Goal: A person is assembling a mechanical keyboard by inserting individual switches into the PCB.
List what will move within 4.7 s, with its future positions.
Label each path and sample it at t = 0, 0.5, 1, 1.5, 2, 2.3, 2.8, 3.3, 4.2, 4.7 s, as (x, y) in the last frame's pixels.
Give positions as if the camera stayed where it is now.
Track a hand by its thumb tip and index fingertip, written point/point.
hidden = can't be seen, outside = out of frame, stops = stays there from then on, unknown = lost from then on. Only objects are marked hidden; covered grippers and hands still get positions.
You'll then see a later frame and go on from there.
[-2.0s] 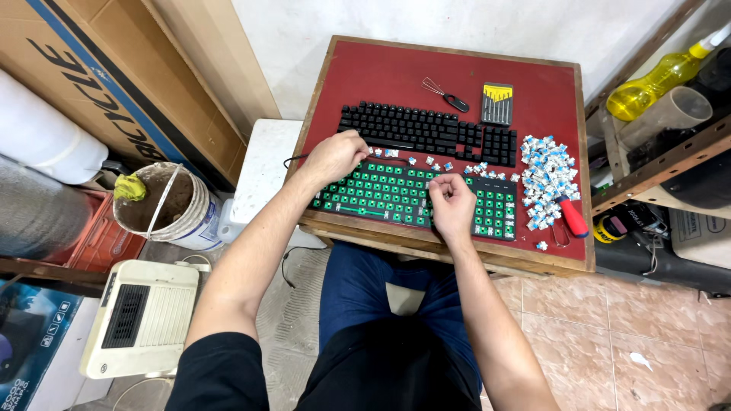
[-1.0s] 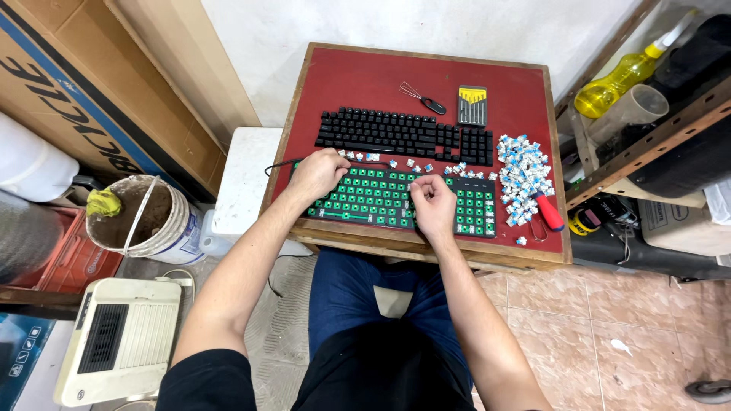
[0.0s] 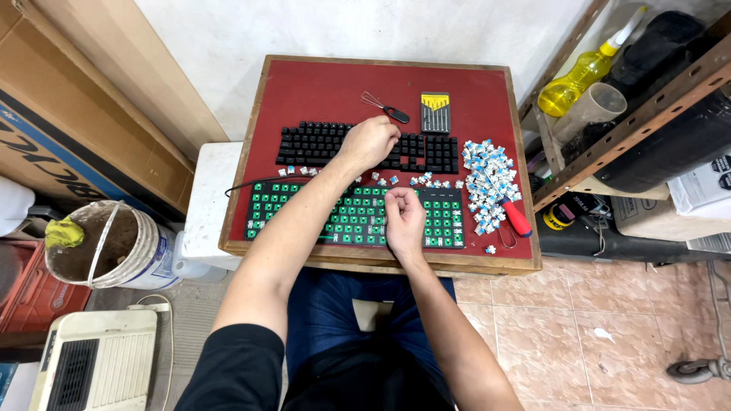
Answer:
left hand: (396, 141)/(395, 140) (426, 121)/(425, 119) (429, 116)/(428, 112) (401, 116)/(406, 117) (296, 176)/(301, 173) (255, 205)/(261, 203) (255, 210)/(261, 207) (256, 213)/(261, 210) (252, 211)/(260, 206) (371, 170)/(372, 167)

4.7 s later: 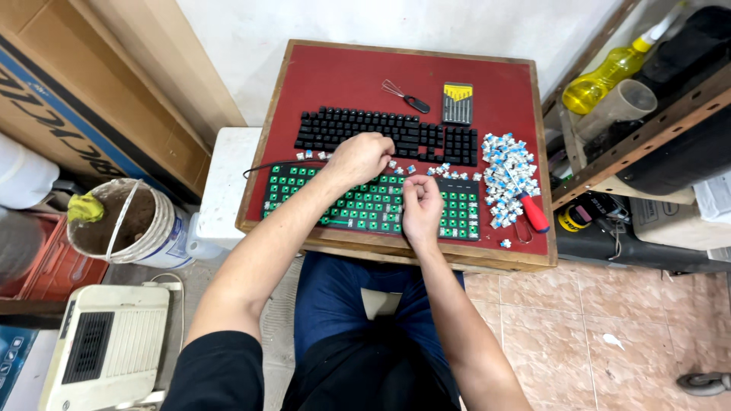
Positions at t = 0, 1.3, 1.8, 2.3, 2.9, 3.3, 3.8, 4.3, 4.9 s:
left hand: (387, 158)/(388, 155) (437, 102)/(445, 104) (435, 108)/(446, 106) (433, 106)/(441, 108) (326, 186)/(332, 183) (302, 209)/(309, 205) (327, 223)/(331, 222) stops

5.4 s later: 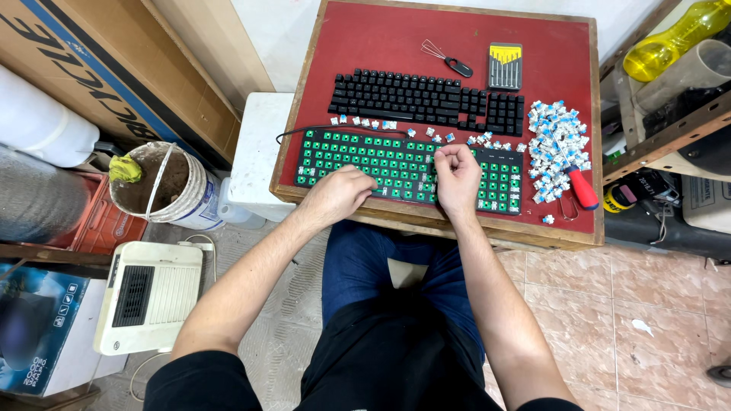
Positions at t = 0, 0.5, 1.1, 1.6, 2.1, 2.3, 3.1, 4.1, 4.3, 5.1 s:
left hand: (369, 194)/(372, 192) (364, 193)/(373, 190) (453, 111)/(453, 110) (477, 70)/(487, 70) (488, 71)/(491, 75) (493, 74)/(498, 70) (359, 138)/(356, 137) (302, 183)/(304, 179) stops

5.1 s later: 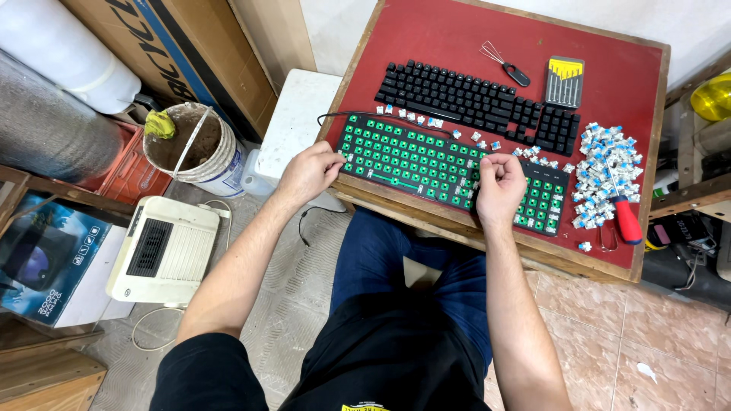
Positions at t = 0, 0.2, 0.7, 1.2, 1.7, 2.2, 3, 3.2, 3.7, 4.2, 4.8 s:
left hand: (339, 166)/(342, 162) (336, 167)/(343, 163) (339, 167)/(345, 160) (339, 165)/(345, 159) (339, 166)/(344, 163) (408, 154)/(411, 151) (413, 139)/(415, 142) stops
right hand: (486, 160)/(486, 159) (486, 160)/(486, 159) (486, 160)/(486, 159) (486, 160)/(485, 159) (485, 159)/(485, 158) (484, 162)/(483, 160) (569, 105)/(568, 103) (576, 95)/(577, 91) (565, 93)/(567, 95) (553, 96)/(553, 93) (482, 156)/(476, 147)

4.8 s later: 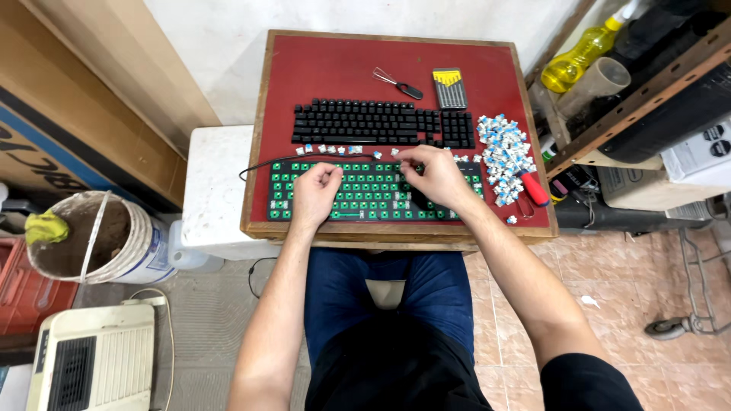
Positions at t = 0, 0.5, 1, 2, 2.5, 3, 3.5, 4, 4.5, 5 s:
red-handled screwdriver: (531, 185) (531, 185) (531, 185) (531, 185) (531, 185) (526, 177) (515, 150) (479, 128) (472, 130) (470, 130)
right hand: (403, 169)/(395, 163) (378, 187)/(376, 186) (374, 192)/(376, 191) (373, 193)/(373, 190) (406, 185)/(403, 179) (522, 183)/(529, 169) (519, 161)/(521, 141) (471, 138)/(469, 116) (467, 140)/(463, 124) (464, 139)/(460, 124)

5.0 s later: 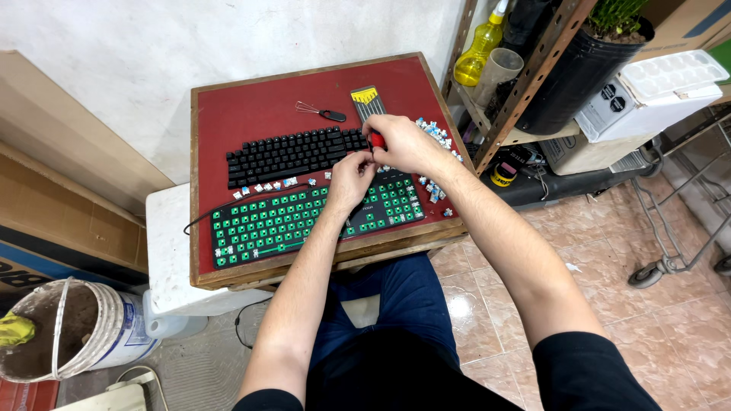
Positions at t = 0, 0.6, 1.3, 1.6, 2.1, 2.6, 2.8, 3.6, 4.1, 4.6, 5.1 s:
red-handled screwdriver: (376, 140) (375, 142) (370, 151) (373, 154) (377, 153) (379, 147) (379, 152) (380, 152) (371, 144) (369, 149) (371, 155)
left hand: (376, 165)/(376, 161) (378, 168)/(379, 166) (379, 168)/(378, 166) (382, 167)/(375, 164) (379, 167)/(378, 165) (383, 157)/(378, 146) (381, 161)/(379, 143) (386, 162)/(378, 126) (371, 155)/(369, 122) (388, 126)/(366, 124) (374, 156)/(382, 150)
right hand: (376, 150)/(369, 136) (374, 146)/(372, 136) (375, 143)/(372, 135) (364, 136)/(383, 134) (366, 146)/(380, 135) (380, 150)/(372, 143) (371, 142)/(378, 136) (364, 134)/(388, 133) (372, 164)/(370, 147) (368, 168)/(366, 163) (367, 173)/(366, 167)

